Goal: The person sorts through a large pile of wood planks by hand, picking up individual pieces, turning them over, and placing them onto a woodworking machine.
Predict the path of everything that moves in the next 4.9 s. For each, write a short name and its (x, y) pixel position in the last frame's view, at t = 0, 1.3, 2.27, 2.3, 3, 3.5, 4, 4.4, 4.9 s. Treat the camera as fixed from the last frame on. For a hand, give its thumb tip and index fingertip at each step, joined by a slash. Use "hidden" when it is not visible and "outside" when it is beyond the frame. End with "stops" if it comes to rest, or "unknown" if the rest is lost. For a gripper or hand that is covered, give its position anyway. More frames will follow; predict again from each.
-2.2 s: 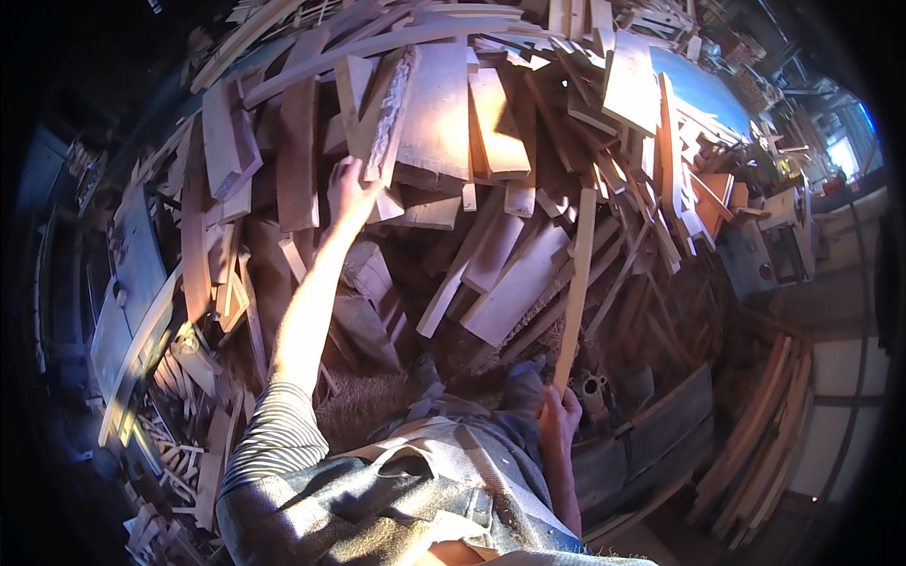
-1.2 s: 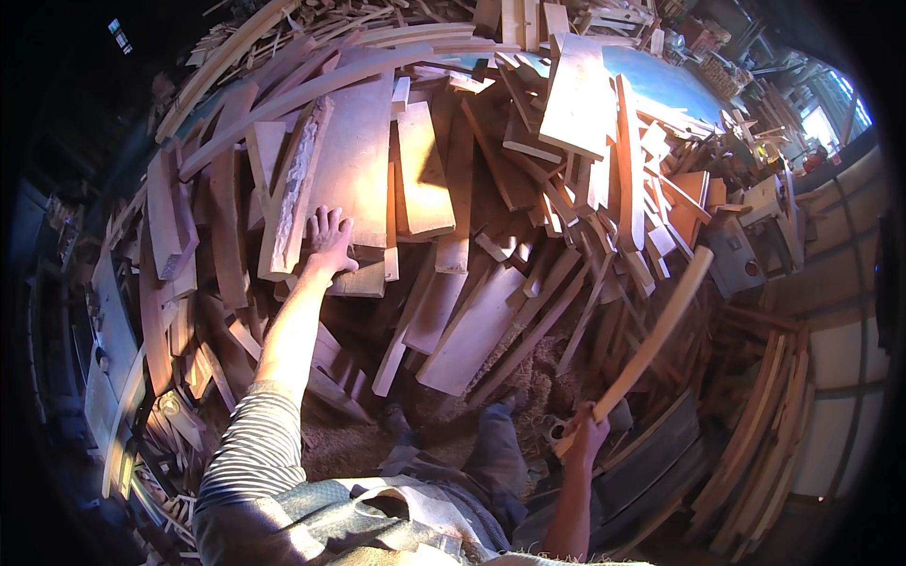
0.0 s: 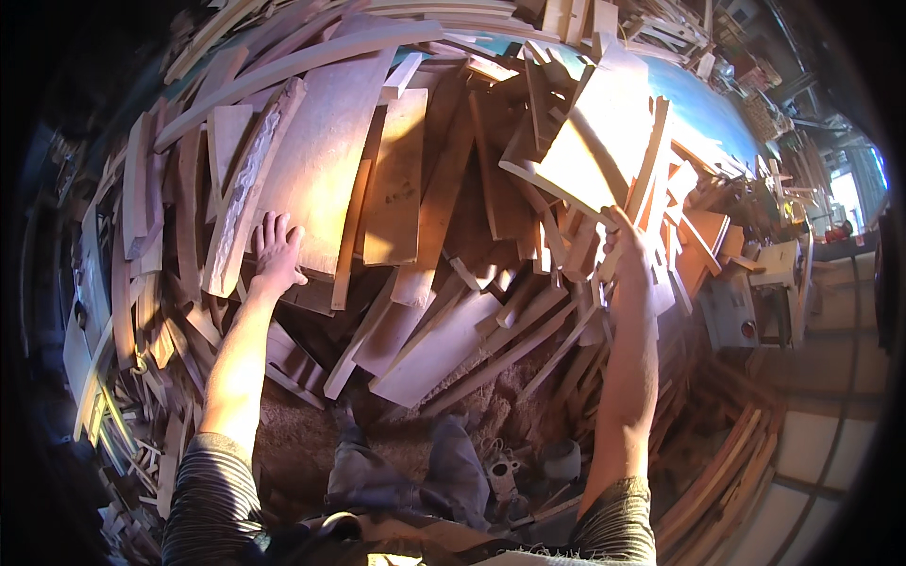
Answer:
long thin wooden stick: (602, 163) (408, 436) (482, 483) (482, 483) (491, 470) (486, 465) (461, 429) (472, 411) (493, 468)
wide flat wooden board: (597, 134) (321, 420) (301, 400) (302, 401) (419, 397) (431, 375) (428, 375) (423, 384) (412, 367)
left hand: (300, 282)/(298, 229) (329, 449)/(348, 474) (332, 446)/(350, 472) (331, 447)/(350, 472) (360, 430)/(372, 431) (364, 422)/(367, 420) (365, 425)/(366, 419) (366, 435)/(366, 427) (362, 415)/(373, 409)
right hand: (615, 208)/(609, 220) (357, 522)/(357, 516) (413, 529)/(413, 529) (412, 529)/(412, 528) (422, 531)/(416, 530) (433, 524)/(428, 525) (433, 503)/(439, 509) (446, 486)/(453, 492) (437, 520)/(435, 520)

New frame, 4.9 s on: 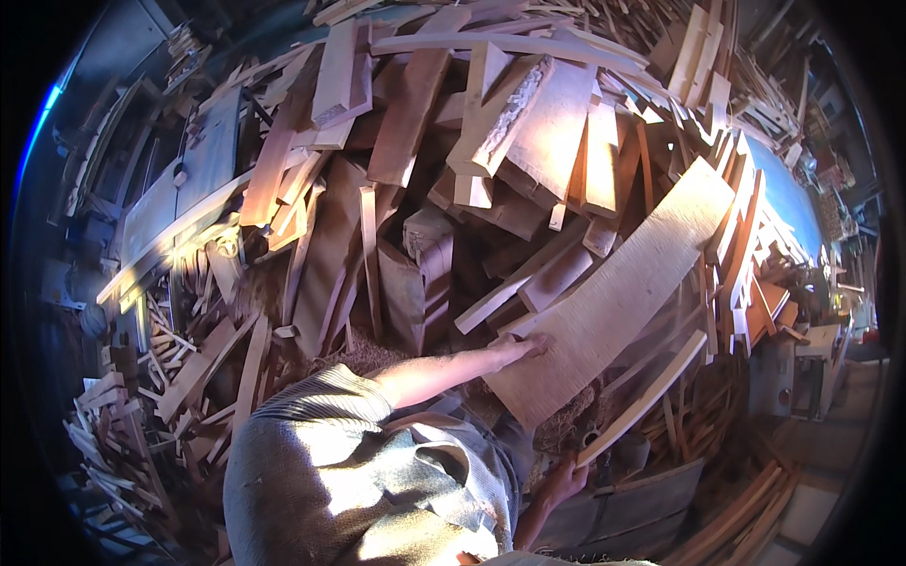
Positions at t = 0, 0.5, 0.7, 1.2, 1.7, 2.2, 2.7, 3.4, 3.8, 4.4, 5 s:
long thin wooden stick: (647, 400) (649, 384) (641, 367) (641, 353) (635, 380) (641, 416) (688, 410) (675, 433) (705, 373) (658, 363) (626, 369)
wide flat wooden board: (619, 297) (594, 289) (576, 257) (446, 167) (411, 120) (428, 130) stops
left hand: (541, 339)/(536, 344) (509, 332)/(474, 333) (489, 320)/(463, 328) (393, 224)/(393, 227) (351, 209)/(347, 203) (469, 254)/(464, 236) (500, 312)/(505, 298) (537, 213)/(550, 179) (532, 210)/(551, 177) (529, 207)/(549, 174) (568, 234)/(561, 234)
right hand: (574, 455)/(570, 455) (576, 444)/(571, 447) (579, 418)/(575, 422) (604, 386)/(586, 385) (602, 417)/(582, 411) (590, 440)/(584, 442) (608, 446)/(604, 447) (616, 448)/(612, 447) (653, 391)/(649, 392) (601, 393)/(600, 392) (559, 427)/(560, 425)

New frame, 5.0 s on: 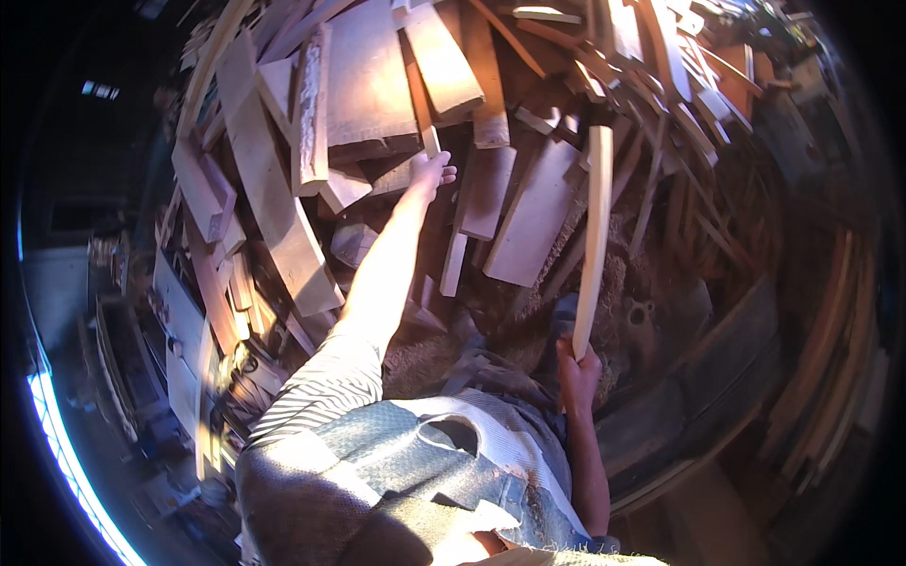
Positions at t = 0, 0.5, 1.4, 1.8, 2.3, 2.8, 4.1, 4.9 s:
long thin wooden stick: (596, 241) (608, 205) (611, 326) (600, 432) (584, 470) (610, 392) (603, 294) (656, 331)
short narrow wooden strip: (422, 110) (557, 215) hidden hidden hidden hidden hidden hidden
long thick wooden plank: (484, 78) (484, 78) (484, 78) (484, 78) (484, 78) (494, 81) (526, 218) (565, 232)
left hand: (448, 152)/(445, 156) (516, 346)/(527, 329) (477, 341)/(476, 325) (489, 338)/(488, 325) (496, 332)/(489, 321) (489, 151)/(481, 162) (556, 365)/(537, 349) (576, 290)/(573, 306)
right hand: (561, 347)/(564, 341) (542, 335)/(542, 317) (573, 373)/(568, 377) (551, 474)/(558, 471) (547, 475)/(557, 473) (585, 461)/(592, 457) (580, 354)/(579, 341) (616, 377)/(616, 375)

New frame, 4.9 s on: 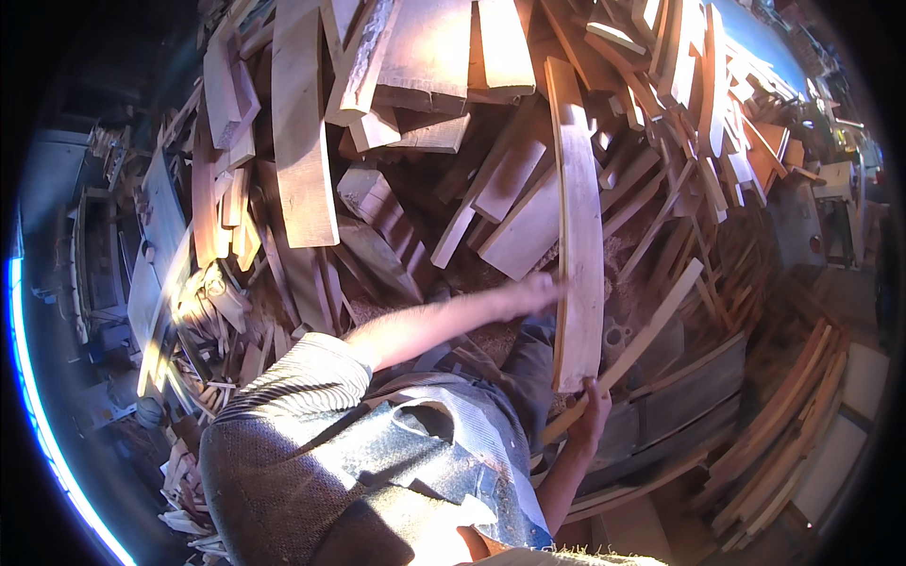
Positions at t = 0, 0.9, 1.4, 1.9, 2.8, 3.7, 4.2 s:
long thin wooden stick: (637, 345) (627, 339) (620, 270) (602, 257) (550, 267) (503, 221) (498, 234)
long thick wooden plank: (579, 226) (496, 198) (340, 241) (329, 245) (348, 208) (378, 114) (375, 117)
left hand: (573, 286)/(563, 302) (481, 144)/(509, 155) (335, 191)/(354, 183) (332, 211)/(350, 193) (344, 205)/(373, 194) (422, 230)/(449, 221) (448, 276)/(456, 249)
right hand: (590, 380)/(589, 378) (575, 428)/(594, 425) (567, 381)/(587, 369) (563, 370)/(578, 357) (533, 363)/(537, 355) (481, 265)/(482, 266) (486, 269)/(483, 270)

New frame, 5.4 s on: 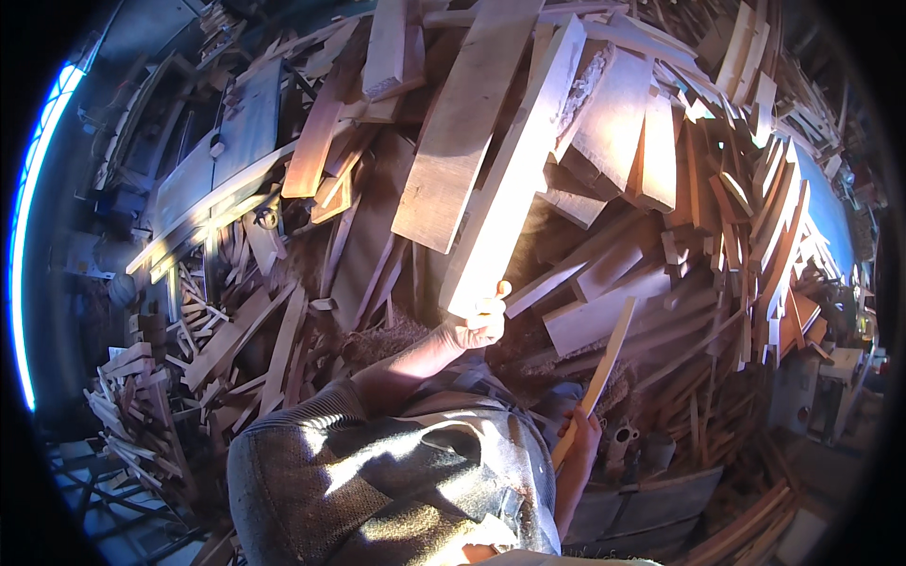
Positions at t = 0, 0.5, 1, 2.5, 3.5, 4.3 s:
long thin wooden stick: (600, 375) (583, 368) (569, 400) (572, 405) hidden (570, 404)
long thick wooden plank: (512, 173) (520, 177) (543, 178) (563, 191) (570, 174) (518, 174)
left hand: (482, 277)/(504, 289) (486, 279)/(506, 288) (496, 276)/(523, 294) (547, 322)/(543, 303) (552, 316)/(550, 287) (498, 267)/(521, 274)
right hand: (579, 408)/(576, 405) (567, 402)/(567, 400) (566, 417)/(559, 418) (566, 419)/(560, 425) unknown

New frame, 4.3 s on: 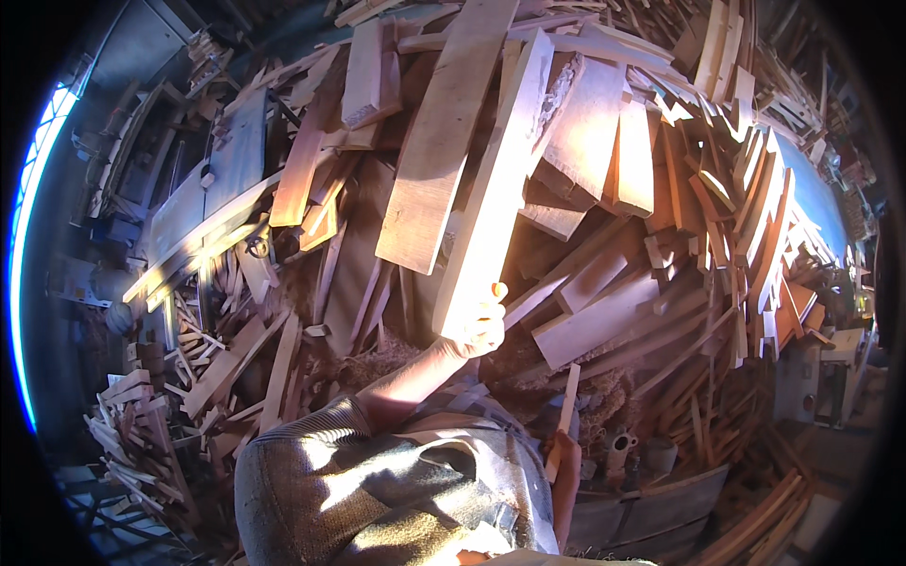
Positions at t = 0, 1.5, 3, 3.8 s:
long thin wooden stick: (565, 416) (565, 417) (567, 423) (591, 430)
long thick wooden plank: (497, 191) (481, 179) (442, 109) (442, 109)
left hand: (478, 284)/(500, 289) (441, 222)/(456, 232) (563, 206)/(566, 175) (650, 214)/(635, 186)
right hand: (560, 430)/(553, 435) (560, 431)/(553, 435) (558, 433)/(551, 434) (581, 448)/(574, 448)

